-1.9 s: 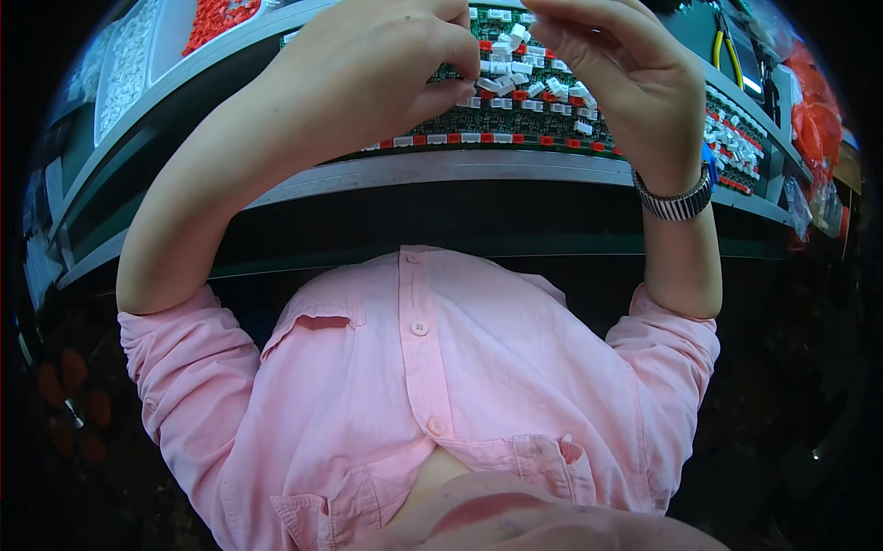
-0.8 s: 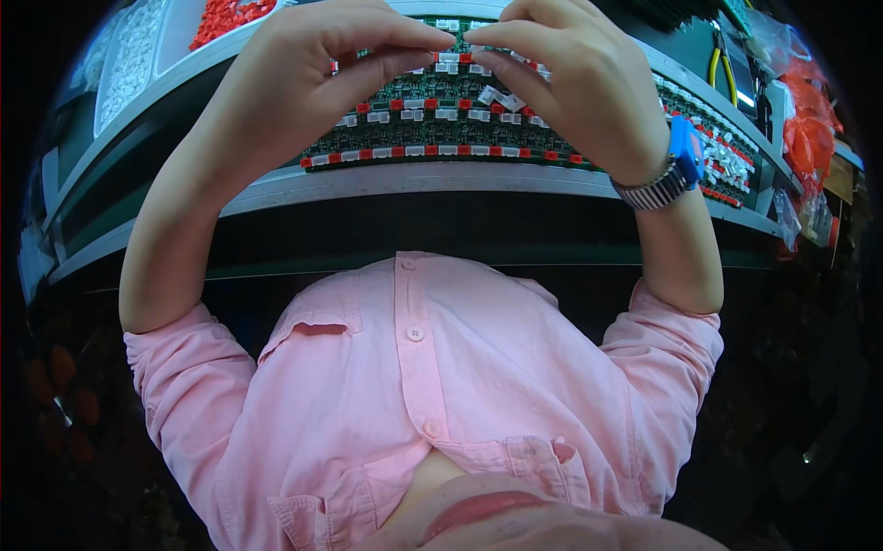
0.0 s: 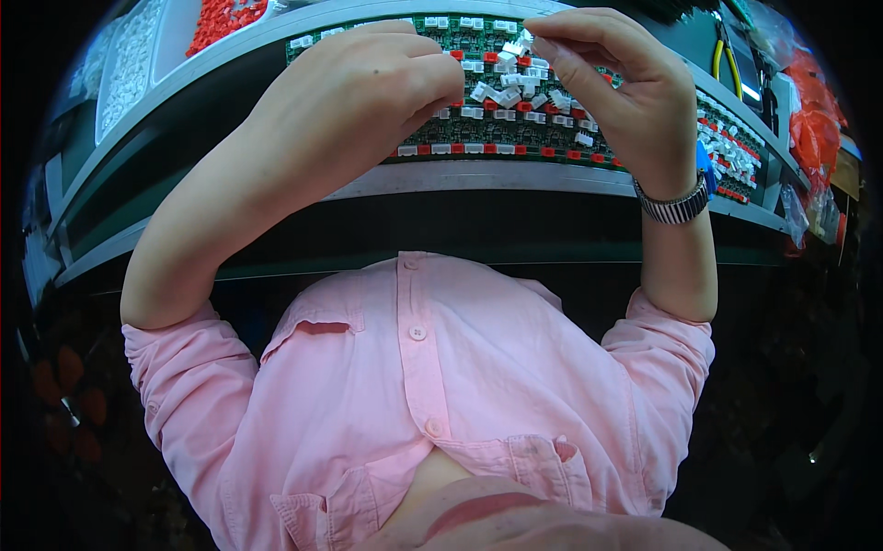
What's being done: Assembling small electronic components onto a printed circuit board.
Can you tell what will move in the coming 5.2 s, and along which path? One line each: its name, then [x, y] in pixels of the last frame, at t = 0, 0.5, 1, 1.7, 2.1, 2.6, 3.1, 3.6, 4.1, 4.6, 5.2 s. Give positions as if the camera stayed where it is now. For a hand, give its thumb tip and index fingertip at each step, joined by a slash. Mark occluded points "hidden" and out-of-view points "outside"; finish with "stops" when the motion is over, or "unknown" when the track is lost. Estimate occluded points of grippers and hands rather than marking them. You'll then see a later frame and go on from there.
small white connector: [526, 39] [515, 32] [476, 48] [467, 59] hidden hidden hidden hidden hidden hidden hidden
small white connector: hidden [499, 61] [447, 67] [375, 84] [380, 90] [391, 111] hidden hidden hidden hidden hidden
small white connector: hidden hidden hidden hidden hidden [568, 97] [589, 116] [525, 146] [538, 146] hidden hidden
small white connector: hidden hidden hidden hidden hidden hidden [505, 79] [480, 72] [450, 66] [415, 60] [341, 94]
left hand: [456, 89]/[478, 87] [472, 87]/[472, 79] [441, 91]/[436, 82] [338, 103]/[369, 77] [367, 96]/[369, 83] [385, 95]/[391, 83] [482, 87]/[484, 83] [494, 88]/[497, 82] [424, 86]/[448, 68] [381, 81]/[411, 59] [324, 97]/[332, 86]
right hand: [543, 59]/[533, 40] [534, 58]/[523, 33] [492, 46]/[476, 32] [472, 64]/[469, 59] [494, 91]/[486, 73] [579, 115]/[572, 87] [585, 125]/[579, 90] [539, 151]/[524, 134] [547, 147]/[540, 133] [550, 140]/[550, 124] [536, 65]/[536, 32]

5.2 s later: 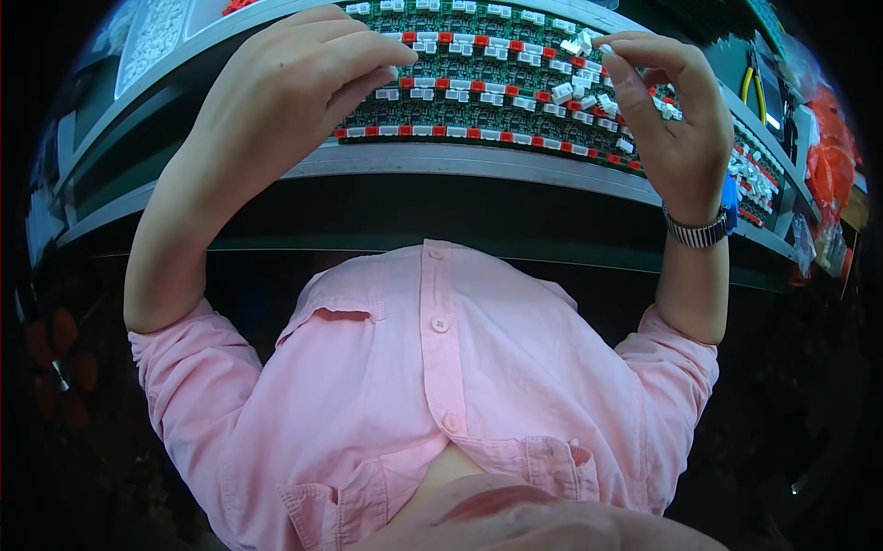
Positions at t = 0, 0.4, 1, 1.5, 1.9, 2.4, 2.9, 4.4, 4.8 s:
small white connector: [395, 72] [400, 100] hidden hidden hidden hidden hidden hidden hidden
small white connector: [606, 51] [634, 85] [675, 148] [651, 171] [642, 173] hidden hidden hidden hidden
small white connector: hidden hidden [586, 51] [582, 41] [549, 33] [496, 24] [377, 85] hidden hidden
small white connector: hidden hidden hidden hidden hidden hidden hidden [704, 168] [695, 118]
small white connector: hidden hidden hidden hidden hidden hidden hidden [600, 78] [581, 54]
left hand: [374, 73]/[387, 62] [388, 84]/[410, 74] [560, 88]/[555, 79] [541, 52]/[542, 48] [495, 10]/outside [481, 24]/[503, 11] [358, 91]/[380, 73] [582, 82]/[600, 77] [561, 56]/[588, 48]
right hand: [600, 75]/[604, 44] [641, 105]/[637, 64] [665, 167]/[672, 139] [654, 176]/[654, 162] [645, 176]/[639, 148] [629, 129]/[629, 105] [571, 101]/[564, 87] [703, 176]/[701, 147] [688, 129]/[690, 115]

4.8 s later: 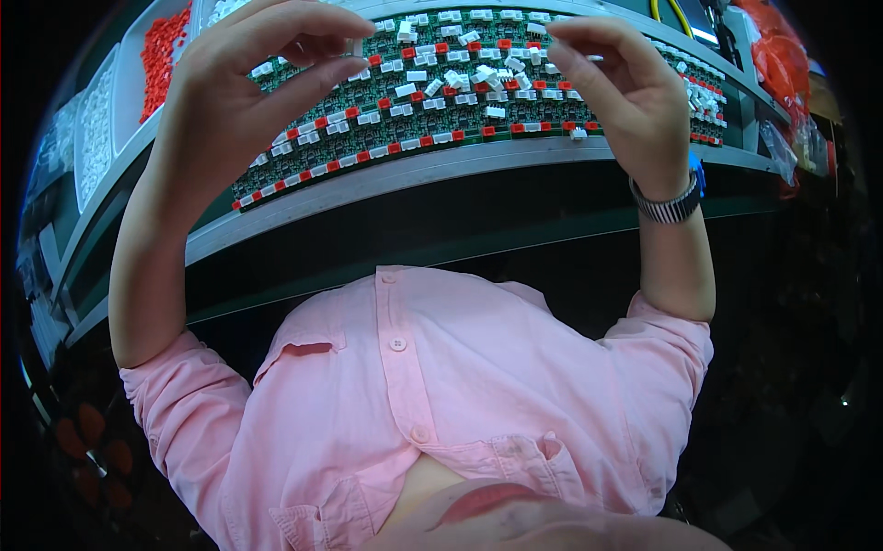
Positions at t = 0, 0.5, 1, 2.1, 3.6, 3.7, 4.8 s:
small white connector: [553, 40] [520, 41] [528, 40] [525, 59] hidden hidden hidden
small white connector: [357, 47] [371, 46] [377, 40] [391, 50] hidden hidden hidden
left hand: [340, 60]/[359, 39] [349, 58]/[390, 35] [348, 51]/[393, 33] [361, 65]/[390, 41] [396, 51]/[395, 41] [404, 49]/[403, 39] [325, 114]/[346, 94]
right hand: [551, 56]/[546, 40] [532, 48]/[523, 33] [527, 43]/[521, 32] [535, 57]/[523, 43] [524, 39]/[511, 26] [516, 42]/[505, 28] [417, 82]/[408, 79]

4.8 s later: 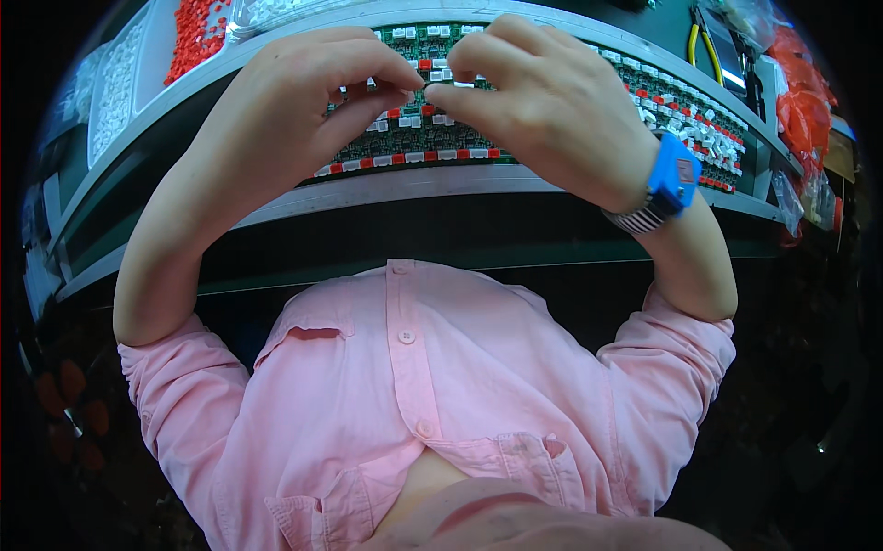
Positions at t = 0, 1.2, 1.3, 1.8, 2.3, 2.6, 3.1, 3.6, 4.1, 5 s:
small white connector: hidden [641, 102] [661, 130] [635, 164] [638, 166] hidden hidden hidden hidden hidden
small white connector: hidden [539, 50] [542, 51] [497, 30] [464, 64] [457, 72] [456, 104] [452, 114] [449, 118] hidden
small white connector: hidden hidden hidden hidden hidden hidden hidden hidden [595, 63] [512, 45]
left hand: [380, 106]/[407, 90] [494, 61]/[491, 55] [530, 57]/[523, 54] [480, 40]/[475, 28] [444, 69]/[468, 57] [425, 72]/[460, 63] [422, 110]/[455, 96] [428, 100]/[439, 94] [429, 111]/[434, 103] [448, 82]/[457, 79]
right hand: [479, 93]/[470, 88] [641, 123]/[647, 96] [655, 145]/[662, 121] [640, 173]/[638, 153] [640, 170]/[639, 154] [584, 128]/[583, 106] [487, 84]/[486, 89] [599, 62]/[589, 27] [610, 92]/[601, 52] [533, 46]/[524, 31]

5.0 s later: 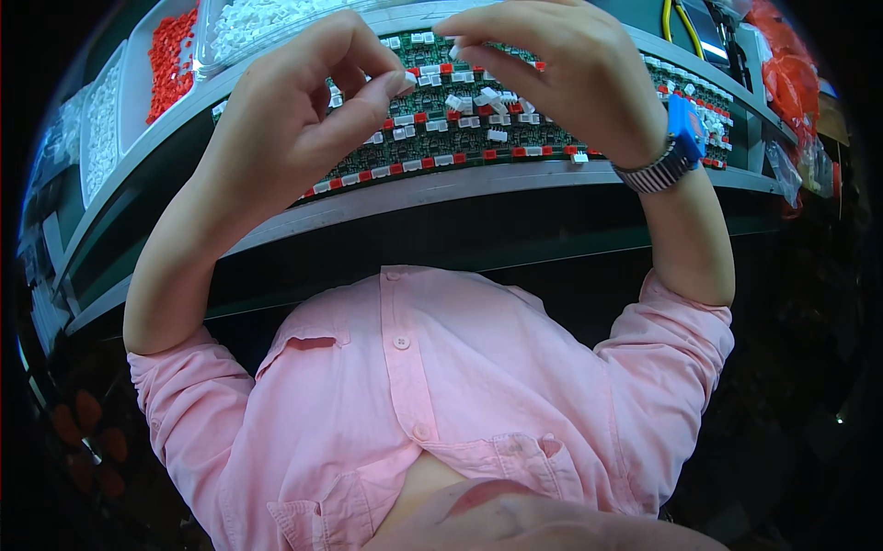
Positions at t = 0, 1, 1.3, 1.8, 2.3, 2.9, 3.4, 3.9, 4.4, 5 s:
green circuit board panel: [515, 94] [515, 94] [515, 94] [515, 94] [515, 94] [515, 94] [515, 94] [515, 94] [515, 94] [490, 80]
small white connector: [407, 81] [398, 95] [403, 106] [408, 111] [446, 104] [434, 120] hidden hidden hidden hidden
small white connector: hidden hidden hidden hidden hidden [632, 101] [605, 132] [594, 134] [593, 133] hidden
small white connector: hidden hidden hidden hidden hidden hidden hidden [445, 99] [431, 84] [337, 174]
left hand: [394, 98]/[401, 95] [369, 112]/[400, 96] [374, 115]/[406, 103] [378, 124]/[409, 113] [423, 103]/[435, 97] [414, 117]/[424, 109] [441, 89]/[447, 78] [432, 85]/[430, 80] [411, 95]/[418, 87] [314, 181]/[336, 166]
right hand: [476, 48]/[464, 35] [476, 49]/[484, 56] [468, 58]/[471, 59] [463, 60]/[472, 61] [466, 108]/[485, 106] [631, 119]/[633, 77] [603, 144]/[604, 116] [609, 140]/[601, 119] [595, 139]/[584, 118] [590, 125]/[576, 107]

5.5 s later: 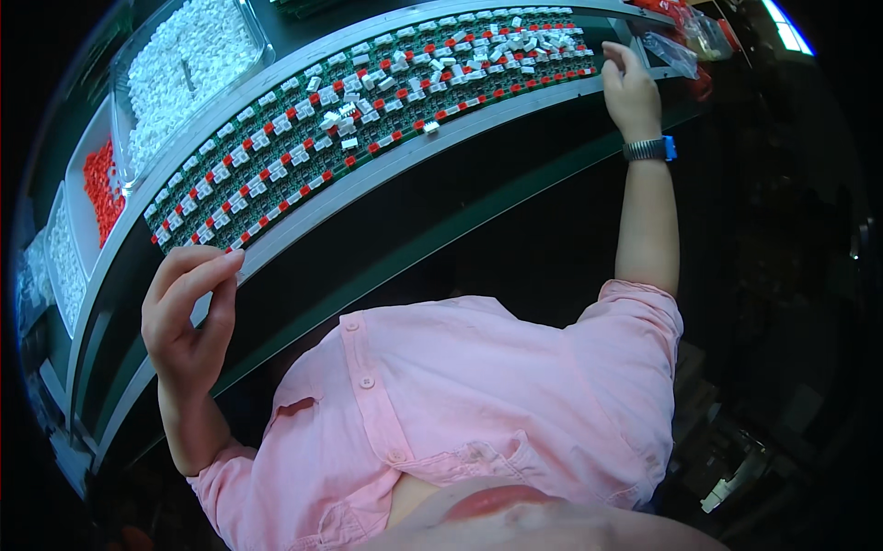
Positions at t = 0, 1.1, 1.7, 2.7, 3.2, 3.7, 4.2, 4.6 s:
green circuit board panel: [370, 99] [366, 119] stops
small white connector: [239, 269] [319, 173] hidden hidden hidden hidden hidden hidden
small white connector: hidden hidden [405, 78] [388, 94] [383, 210] [405, 189] [429, 167] hidden
left hand: [232, 278]/[245, 258] [304, 196]/[318, 168] [327, 141]/[322, 142] [384, 111]/[375, 102] [359, 214]/[362, 190] [443, 346]/[455, 324] [395, 187]/[397, 173] [335, 139]/[339, 122]
right hand: [604, 61]/[602, 46] [484, 91]/[477, 73] [411, 79]/[397, 66] [413, 93]/[375, 72] [430, 133]/[405, 122] [419, 144]/[402, 136] [450, 183]/[427, 162] [459, 48]/[444, 26]

